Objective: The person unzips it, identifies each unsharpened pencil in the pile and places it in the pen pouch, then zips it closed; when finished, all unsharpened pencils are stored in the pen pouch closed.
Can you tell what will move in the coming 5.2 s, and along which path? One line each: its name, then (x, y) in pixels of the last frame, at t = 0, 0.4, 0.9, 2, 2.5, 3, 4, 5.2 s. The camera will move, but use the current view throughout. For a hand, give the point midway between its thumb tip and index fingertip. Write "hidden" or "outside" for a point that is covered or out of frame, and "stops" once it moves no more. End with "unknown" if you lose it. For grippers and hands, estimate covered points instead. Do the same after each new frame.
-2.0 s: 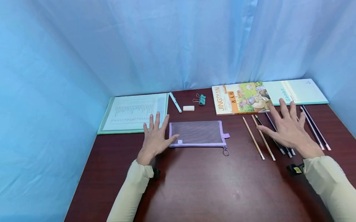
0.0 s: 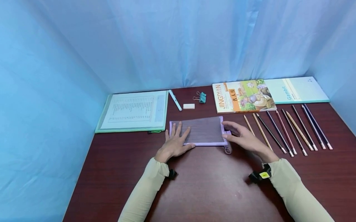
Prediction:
purple mesh pen pouch: (197, 132) (197, 132) (197, 132) (198, 133) (198, 133) (197, 134) (198, 134) (192, 139)
right hand: (225, 128) (224, 130) (224, 132) (225, 133) (225, 133) (224, 133) (223, 134) (264, 130)

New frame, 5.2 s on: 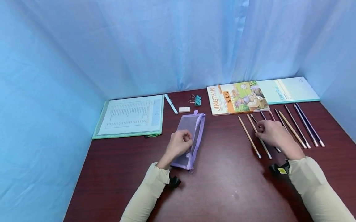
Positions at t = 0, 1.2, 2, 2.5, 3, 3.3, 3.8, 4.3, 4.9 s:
tan unsharpened pencil: (259, 136) (254, 131) (233, 135) (212, 141) (200, 139) (195, 137) hidden hidden hidden
right hand: (258, 130) (252, 128) (234, 129) (211, 134) (201, 130) (199, 131) (220, 129) (264, 120) (274, 126)

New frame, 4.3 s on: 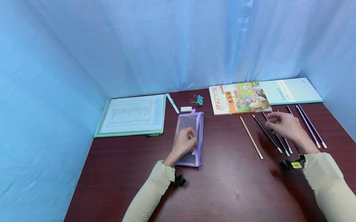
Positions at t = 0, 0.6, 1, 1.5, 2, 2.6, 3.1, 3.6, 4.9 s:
blue unsharpened pencil: (276, 134) (276, 133) (277, 131) (272, 128) (272, 131) (253, 134) (227, 137) (206, 141) hidden
right hand: (266, 121) (276, 126) (276, 125) (271, 119) (272, 123) (252, 126) (225, 128) (206, 130) (258, 121)

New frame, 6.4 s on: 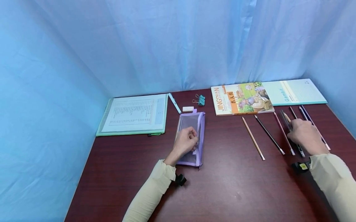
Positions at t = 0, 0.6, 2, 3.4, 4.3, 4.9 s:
black unsharpened pencil: (293, 133) (291, 130) (237, 134) (198, 139) hidden hidden
right hand: (294, 133) (288, 126) (237, 130) (202, 133) (271, 124) unknown

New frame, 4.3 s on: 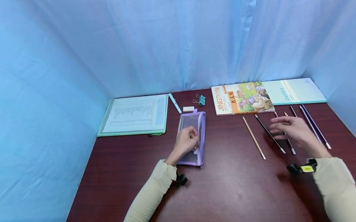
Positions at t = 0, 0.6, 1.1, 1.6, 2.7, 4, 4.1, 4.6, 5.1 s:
black unsharpened pencil: (294, 113) (294, 113) (300, 119) (306, 124) (264, 132) (207, 140) (203, 139) hidden hidden

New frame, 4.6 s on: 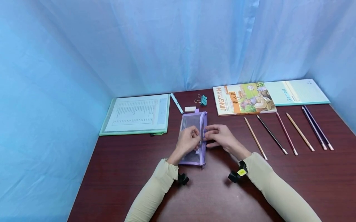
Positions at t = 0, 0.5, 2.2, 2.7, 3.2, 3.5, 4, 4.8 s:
blue unsharpened pencil: (319, 128) (319, 128) hidden hidden (315, 126) (298, 127) (274, 130) (238, 135)
right hand: (209, 131) (246, 126) unknown

